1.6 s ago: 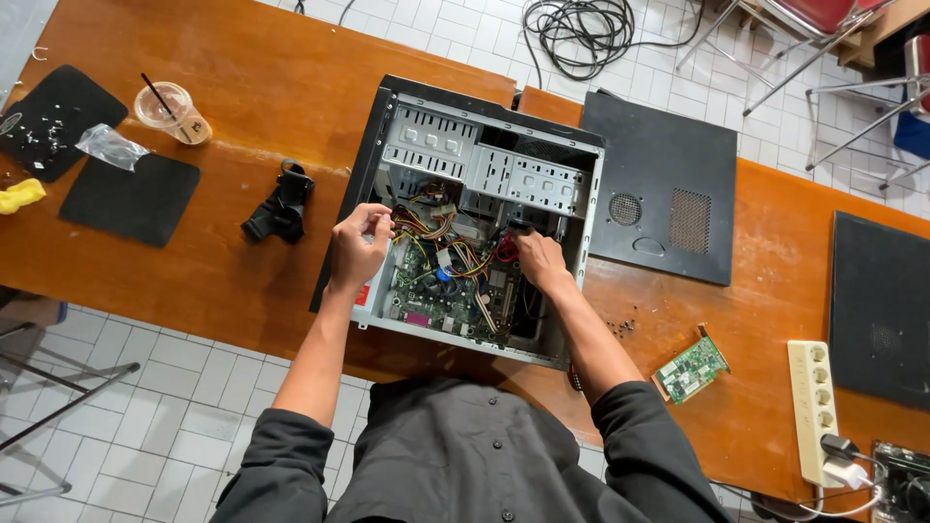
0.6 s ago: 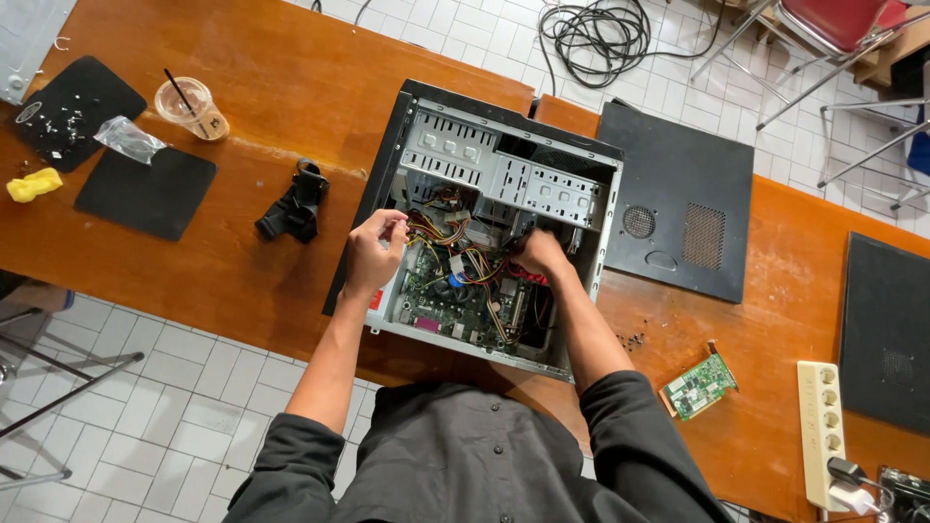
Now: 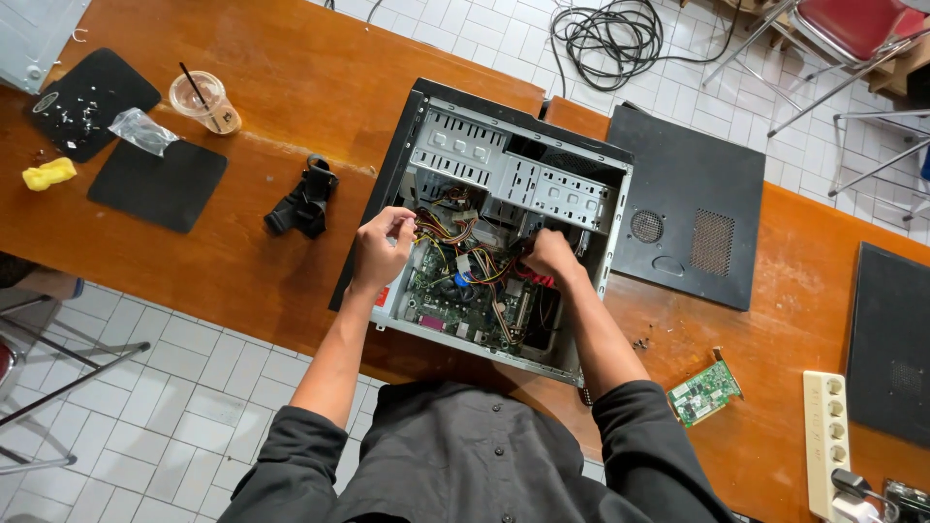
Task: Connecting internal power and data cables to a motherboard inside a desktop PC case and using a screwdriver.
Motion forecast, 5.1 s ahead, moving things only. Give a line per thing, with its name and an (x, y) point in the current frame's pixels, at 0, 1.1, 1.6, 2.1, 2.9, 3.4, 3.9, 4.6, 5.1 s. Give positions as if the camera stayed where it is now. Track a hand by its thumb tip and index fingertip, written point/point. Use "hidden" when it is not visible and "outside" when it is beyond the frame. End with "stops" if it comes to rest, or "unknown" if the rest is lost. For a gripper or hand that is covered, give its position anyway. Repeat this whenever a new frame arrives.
red SATA data cable: (536, 278) (523, 266) (525, 270) (518, 276) (517, 277) (513, 275) (508, 272) (535, 274) (537, 275)
left hand: (408, 221)/(414, 220) (408, 221)/(414, 221) (407, 221)/(413, 220) (408, 221)/(413, 220) (393, 217)/(401, 216) stops

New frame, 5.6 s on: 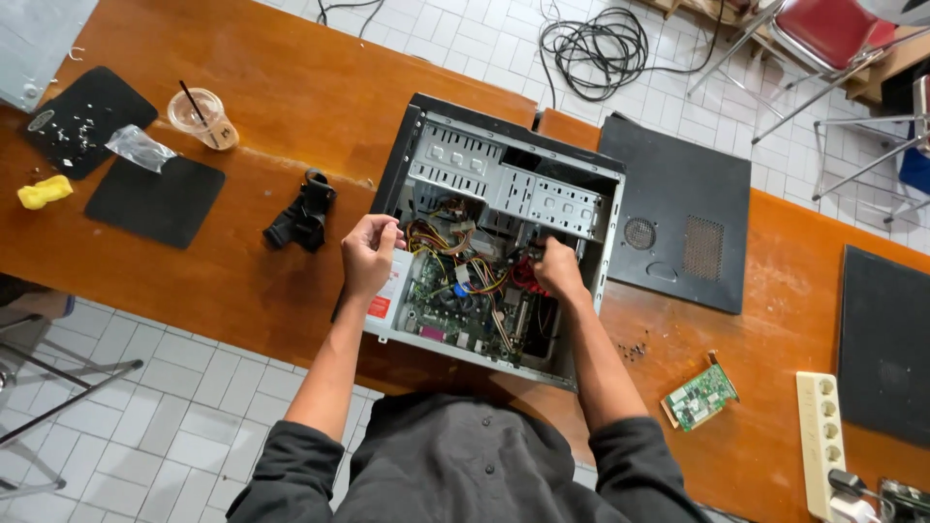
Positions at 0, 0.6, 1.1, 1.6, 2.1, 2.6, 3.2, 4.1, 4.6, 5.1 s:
red SATA data cable: (526, 276) (528, 248) stops
multicolored power cable bundle: (449, 247) (449, 247) (454, 228) (459, 234) (449, 259) (460, 255) (471, 275) (472, 271) (484, 258) (483, 260)
left hand: (389, 225)/(397, 225) (386, 221)/(393, 223) (426, 234)/(443, 213) (440, 236)/(447, 224) (452, 216)/(442, 214) (428, 206)/(432, 207) (468, 259)/(469, 247) (511, 246)/(499, 237) (476, 273)/(485, 243) (475, 263)/(482, 243)
right hand: (531, 261)/(534, 255) (468, 243)/(464, 238) (466, 228)/(468, 224) (464, 237)/(466, 239) (458, 282)/(464, 281) (473, 297)/(477, 280) (479, 295)/(483, 279) (481, 268)/(500, 265) (494, 251)/(506, 251) (493, 263)/(491, 262)

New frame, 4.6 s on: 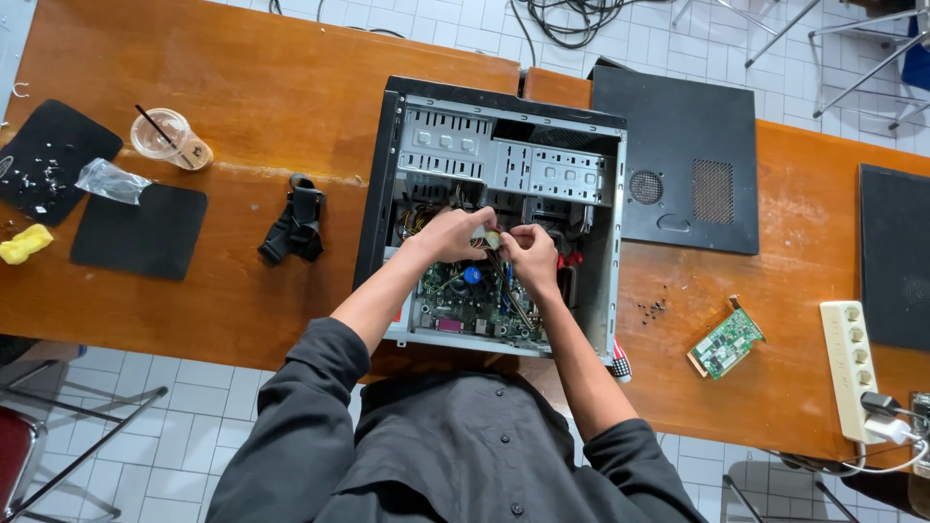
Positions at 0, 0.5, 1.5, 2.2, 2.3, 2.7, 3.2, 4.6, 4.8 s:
multicolored power cable bundle: (490, 241) (489, 244) (483, 223) (483, 213) (484, 214) (484, 223) (487, 225) (485, 244) (469, 257)
left hand: (485, 260)/(489, 227) (482, 249)/(486, 228) (451, 248)/(452, 220) (464, 216)/(461, 216) (469, 217)/(462, 218) (471, 231)/(464, 220) (480, 261)/(480, 259) (474, 230)/(476, 222) (471, 232)/(475, 221)
right hand: (501, 235)/(512, 232) (501, 248)/(499, 247) (508, 223)/(505, 218) (503, 227)/(499, 205) (504, 227)/(500, 219) (502, 228)/(504, 223) (506, 224)/(512, 222) (492, 275)/(494, 271) (463, 288)/(463, 287)

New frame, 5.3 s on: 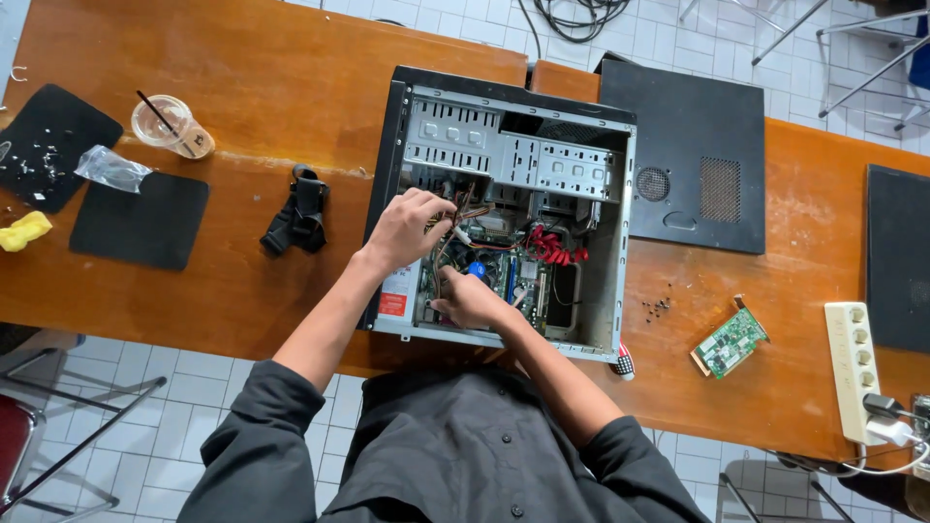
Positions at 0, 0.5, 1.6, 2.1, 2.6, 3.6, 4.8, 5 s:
multicolored power cable bundle: (440, 251) (437, 261) (431, 276) (465, 252) (463, 279) (446, 300) (433, 157) (429, 154)
yellow and black CPU power cable: hidden hidden (463, 249) (483, 231) (485, 241) (489, 236) (462, 244) (462, 242)
left hand: (450, 221)/(454, 210) (448, 246)/(449, 239) (452, 247)/(449, 244) (452, 242)/(463, 234) (456, 264)/(466, 260) (450, 268)/(452, 261) (444, 178)/(430, 194) (445, 176)/(429, 193)
right hand: (434, 307)/(436, 278) (426, 305)/(428, 283) (465, 257)/(459, 247) (498, 236)/(492, 235) (498, 240)/(492, 242) (509, 234)/(504, 236) (490, 259)/(484, 255) (480, 268)/(474, 264)

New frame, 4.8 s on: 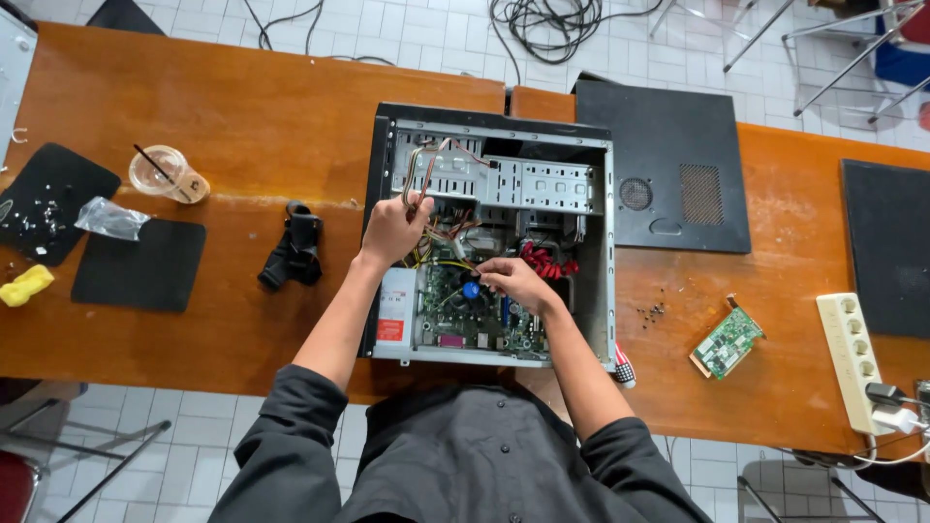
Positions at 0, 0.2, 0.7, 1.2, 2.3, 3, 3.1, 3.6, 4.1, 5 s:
multicolored power cable bundle: (418, 182) (414, 179) (414, 181) (416, 180) (417, 181) (422, 183) (422, 185) (421, 185) (427, 211) (480, 292)
yellow and black CPU power cable: (453, 263) (453, 261) (435, 274) (443, 275) (427, 296) (424, 301) (425, 305) (426, 302) (424, 299) hidden
left hand: (431, 201)/(418, 217) (431, 199)/(417, 216) (429, 199)/(418, 216) (430, 199)/(418, 216) (432, 201)/(421, 216) (434, 206)/(423, 223) (434, 206)/(423, 223) (436, 207)/(427, 220) (441, 232)/(438, 232) (474, 302)/(455, 291)
right hand: (482, 276)/(475, 272) (472, 285)/(466, 281) (439, 310)/(435, 306) (449, 310)/(447, 304) (444, 317)/(444, 316) (437, 313)/(442, 319) (438, 311)/(444, 318) (443, 318)/(437, 313) (440, 279)/(440, 274) (500, 256)/(503, 243)

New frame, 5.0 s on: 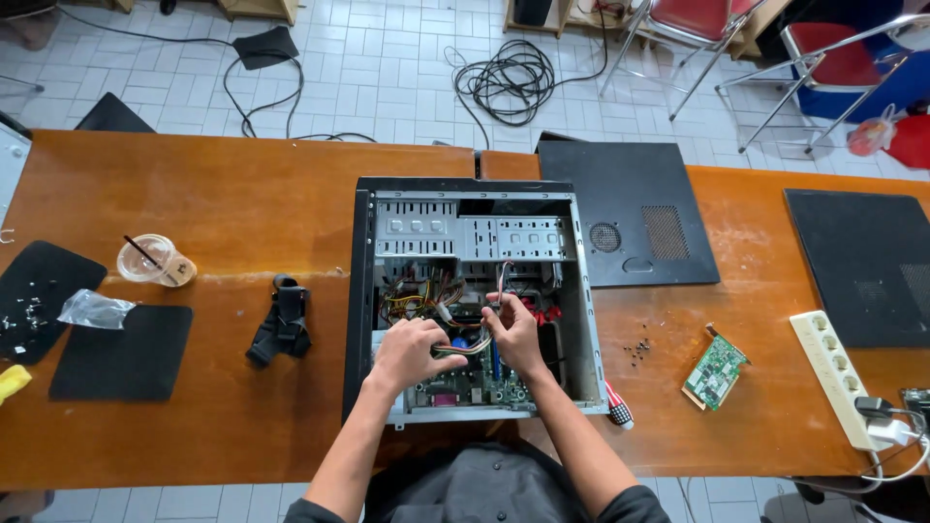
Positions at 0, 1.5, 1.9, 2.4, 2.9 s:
multicolored power cable bundle: (468, 347) (472, 326) (469, 334) (469, 325) (469, 326)
left hand: (463, 358)/(443, 349) (456, 334)/(442, 337) (459, 344)/(439, 342) (450, 329)/(435, 337) (446, 328)/(443, 328)
right hand: (484, 310)/(485, 297) (506, 298)/(500, 304) (502, 300)/(491, 309) (504, 299)/(489, 313) (501, 313)/(483, 312)

